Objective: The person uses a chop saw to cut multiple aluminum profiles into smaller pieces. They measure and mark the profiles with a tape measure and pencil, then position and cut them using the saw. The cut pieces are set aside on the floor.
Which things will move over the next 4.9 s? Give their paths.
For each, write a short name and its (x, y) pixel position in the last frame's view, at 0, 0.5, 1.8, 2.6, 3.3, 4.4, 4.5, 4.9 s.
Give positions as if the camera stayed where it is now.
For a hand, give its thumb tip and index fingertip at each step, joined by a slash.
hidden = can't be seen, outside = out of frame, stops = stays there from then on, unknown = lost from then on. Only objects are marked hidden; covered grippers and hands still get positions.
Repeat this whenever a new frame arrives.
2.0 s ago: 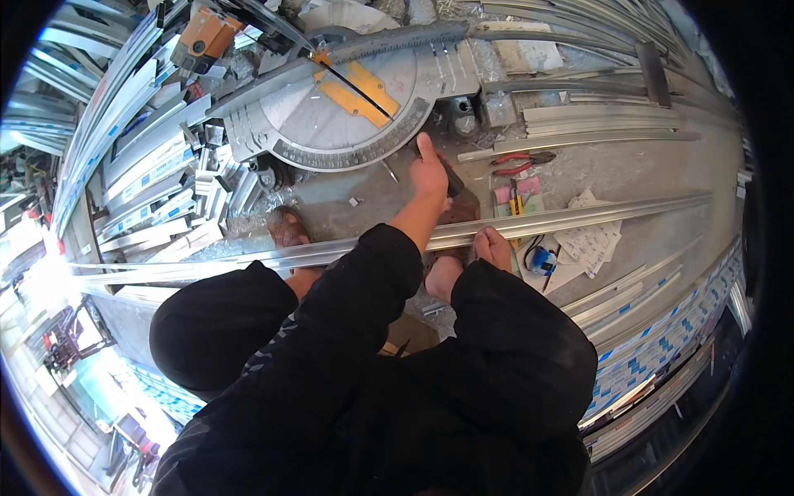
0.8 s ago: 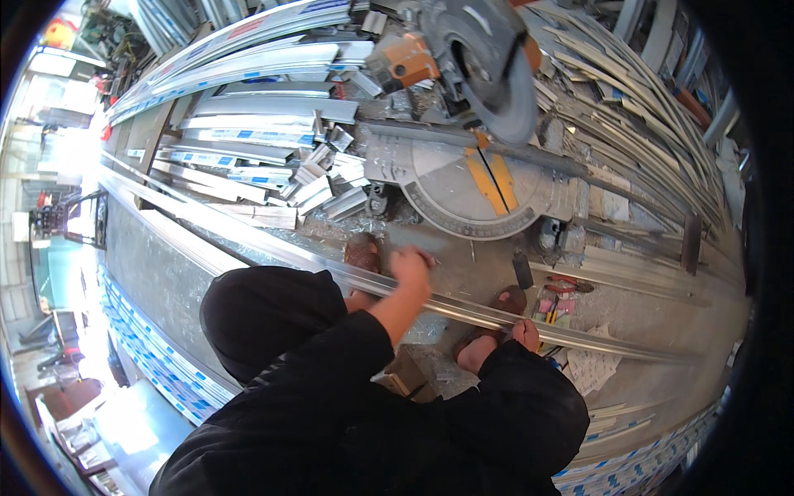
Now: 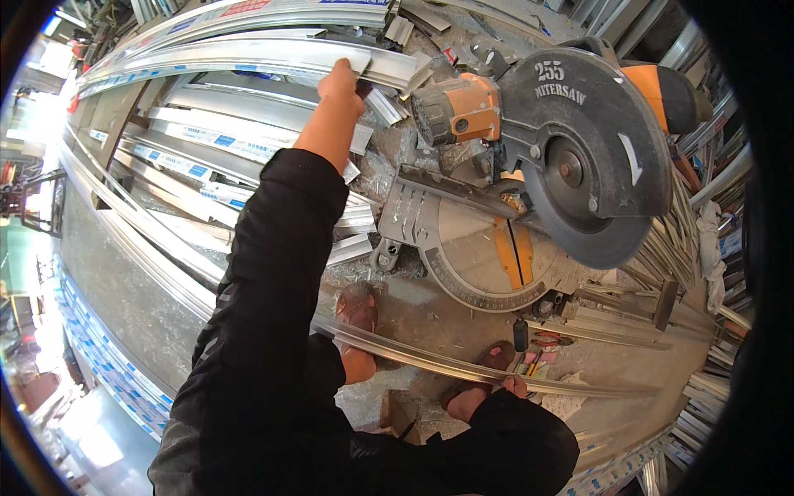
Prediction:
long ribbed aluminum profile: (428, 361) (429, 361) (458, 282) stops
wide white aluminum profiles: (242, 56) (194, 59) stops
thin aluminum strip: hidden hidden hidden (520, 459) (525, 458) (529, 484) (569, 488) (615, 427)
thin aluminum strip: hidden hidden hidden (516, 457) (522, 456) (531, 495) outside outside
thin aluminum strip: hidden hidden hidden (516, 461) (521, 458) (529, 495) outside outside
thin aluminum strip: hidden hidden hidden (515, 462) (520, 459) (529, 495) outside outside
left hand: (346, 60)/(348, 64) (301, 84)/(303, 116) outside (488, 432)/(504, 401) (479, 416)/(489, 398) (482, 446)/(493, 431) (501, 495)/(523, 486) outside
right hand: (509, 377)/(506, 380) (512, 376)/(510, 378) (477, 410)/(475, 406) (452, 446)/(450, 456) (464, 441)/(460, 444) (532, 483)/(531, 480) outside outside

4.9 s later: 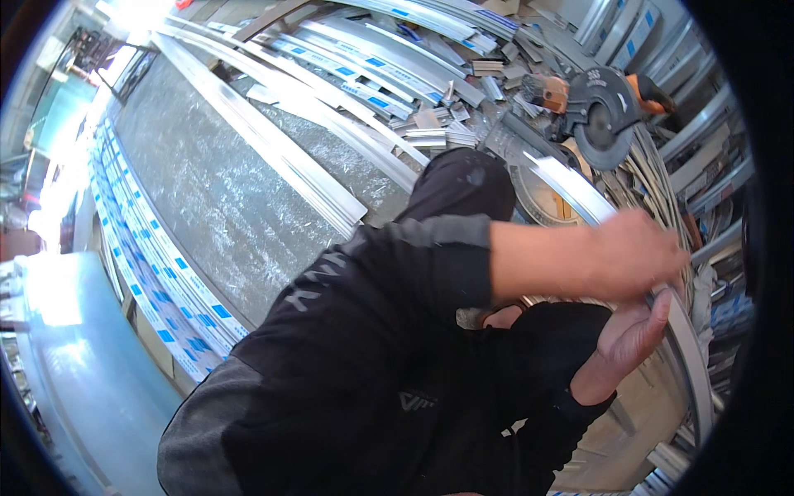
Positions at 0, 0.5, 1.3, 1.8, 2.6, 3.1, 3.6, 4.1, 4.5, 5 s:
orange and grey miter saw: (577, 143) (577, 143) (577, 143) (577, 143) (577, 143) (577, 143) (577, 143) (577, 143) (577, 158) (569, 170)
thin aluminum strip: (645, 267) (481, 152) (384, 172) (380, 144) (445, 89) (469, 100) (389, 72) (457, 95) (462, 105) (464, 105)
thin aluminum strip: (645, 267) (496, 167) (380, 192) (379, 178) stops
thin aluminum strip: (645, 267) (496, 169) (380, 195) (380, 185) stops
thin aluminum strip: (645, 267) (496, 170) (381, 196) (381, 187) stops
left hand: (651, 284)/(661, 268) (346, 149)/(352, 132) (372, 178)/(370, 181) (357, 160)/(355, 163) (440, 50)/(499, 91) (463, 66)/(507, 110) (440, 87)/(421, 90) (500, 126)/(479, 114) (500, 131)/(480, 123) (497, 131)/(473, 121)
right hand: (670, 300)/(672, 263) (632, 183)/(613, 172) (429, 146)/(425, 154) (443, 161)/(442, 172) (470, 118)/(459, 97) (480, 122)/(473, 118) (728, 155)/(715, 147) (661, 86)/(660, 87) (659, 136)/(655, 127) (639, 194)/(645, 198)

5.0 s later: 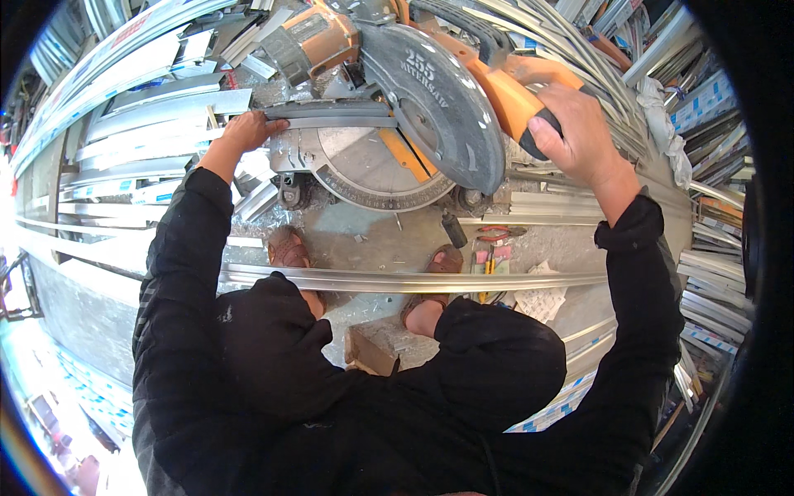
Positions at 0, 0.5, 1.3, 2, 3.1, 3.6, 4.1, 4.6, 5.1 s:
thin aluminum strip: (233, 129) (235, 128) (235, 126) (237, 125) (229, 132) (208, 153) (228, 157) (292, 272) (337, 255)
left hand: (288, 124)/(259, 129) (286, 123)/(259, 129) (286, 122)/(260, 126) (286, 123)/(257, 129) (275, 130)/(261, 128) (288, 153)/(292, 134) (320, 152)/(326, 136) (376, 192)/(373, 215) (413, 183)/(405, 200)
right hand: (531, 127)/(545, 116) (527, 148)/(542, 138) (522, 164)/(536, 149) (519, 167)/(535, 153) (529, 66)/(535, 62) (538, 55)/(534, 49) (526, 49)/(521, 38) (506, 36)/(525, 53) (501, 32)/(523, 46)

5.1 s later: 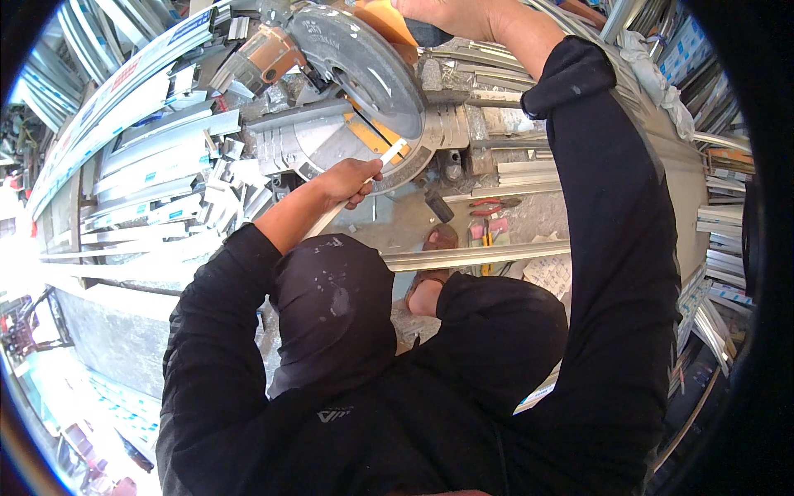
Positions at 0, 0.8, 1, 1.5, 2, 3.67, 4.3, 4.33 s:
orange and grey miter saw: (350, 97) (348, 91) (349, 91) (345, 99) (377, 90) (340, 103) (348, 104) (349, 104)
thin aluminum strip: (310, 232) (315, 229) (315, 229) (303, 229) (173, 354) (140, 333) stops
thin aluminum strip: (219, 236) (219, 236) (219, 236) (219, 236) (219, 236) (190, 227) (223, 143) (223, 143)
left hand: (381, 163)/(379, 182) (383, 153)/(382, 173) (383, 153)/(382, 173) (362, 160)/(361, 182) (214, 307)/(209, 290) (236, 207)/(227, 210) (268, 135)/(250, 141) (267, 135)/(251, 141)
right hand: (397, 7)/(434, 13) (399, 7)/(440, 12) (401, 8)/(441, 14) (414, 9)/(440, 13) outside (424, 2)/outside (450, 60)/(463, 49) (450, 63)/(465, 52)

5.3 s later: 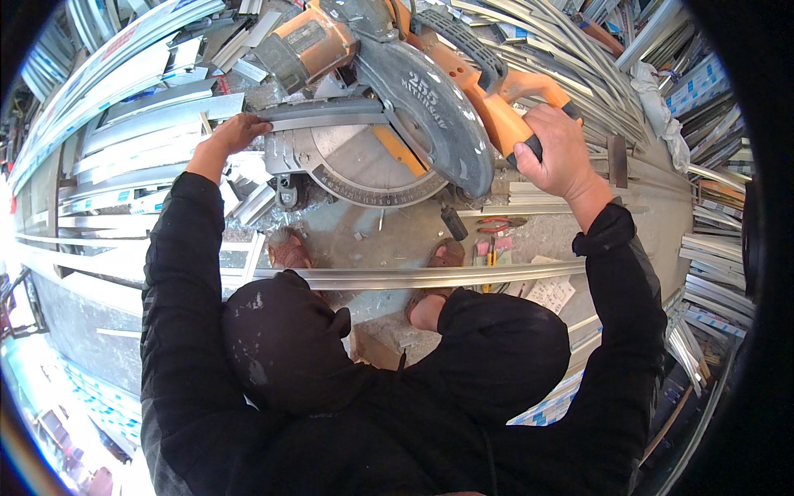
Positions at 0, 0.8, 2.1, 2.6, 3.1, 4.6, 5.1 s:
thin aluminum strip: (226, 133) (226, 133) (203, 158) (218, 171) (336, 273) (360, 281) (122, 366)
left hand: (270, 125)/(260, 128) (271, 125)/(259, 128) (265, 154)/(261, 135) (317, 161)/(318, 147) (395, 189)/(392, 203) (405, 177)/(399, 184) (207, 253)/(201, 234)
right hand: (517, 149)/(531, 137) (514, 156)/(527, 143) (522, 74)/(530, 68) (517, 63)/(516, 50) (500, 49)/(515, 57) (495, 42)/(516, 50) (540, 26)/(532, 15)

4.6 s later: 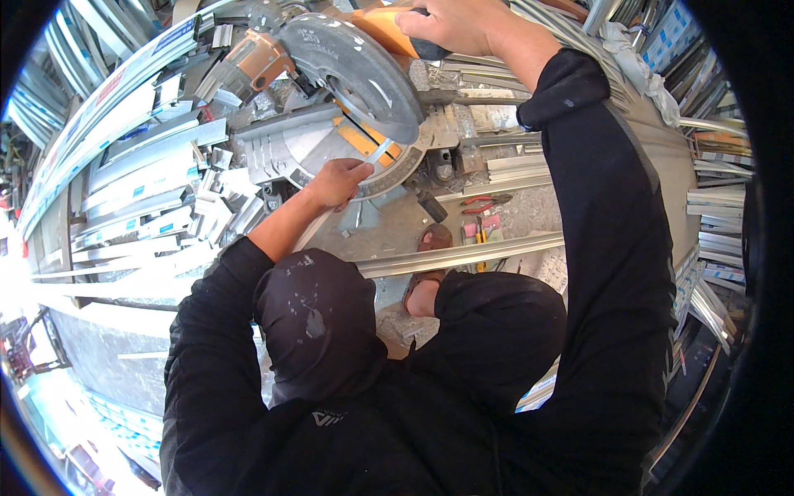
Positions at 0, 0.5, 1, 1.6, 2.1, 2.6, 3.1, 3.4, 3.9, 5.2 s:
orange and grey miter saw: (341, 102) (358, 98) (390, 82) (367, 86) (351, 94) (336, 104) (328, 102) (328, 103) (340, 106) (346, 108)
thin aluminum strip: (301, 242) (130, 354) (147, 374) (134, 340) stops
thin aluminum strip: (248, 262) (248, 262) (248, 262) (236, 318) (227, 331) (195, 300) (209, 165) (217, 156) stops
left hand: (370, 167)/(369, 175) (204, 259)/(198, 243) (199, 350)/(201, 340) (255, 306)/(242, 290) (234, 315)/(236, 308) (215, 273)/(218, 278) (254, 150)/(240, 150) (265, 141)/(240, 149) (271, 141)/(242, 146) (270, 142)/(244, 142)
right hand: (399, 24)/(431, 27) outside outside outside (444, 2)/(461, 4) (428, 11)/(453, 15) (425, 19)/(442, 18) (427, 30)/(439, 24) (443, 78)/(464, 72) (457, 120)/(466, 108)

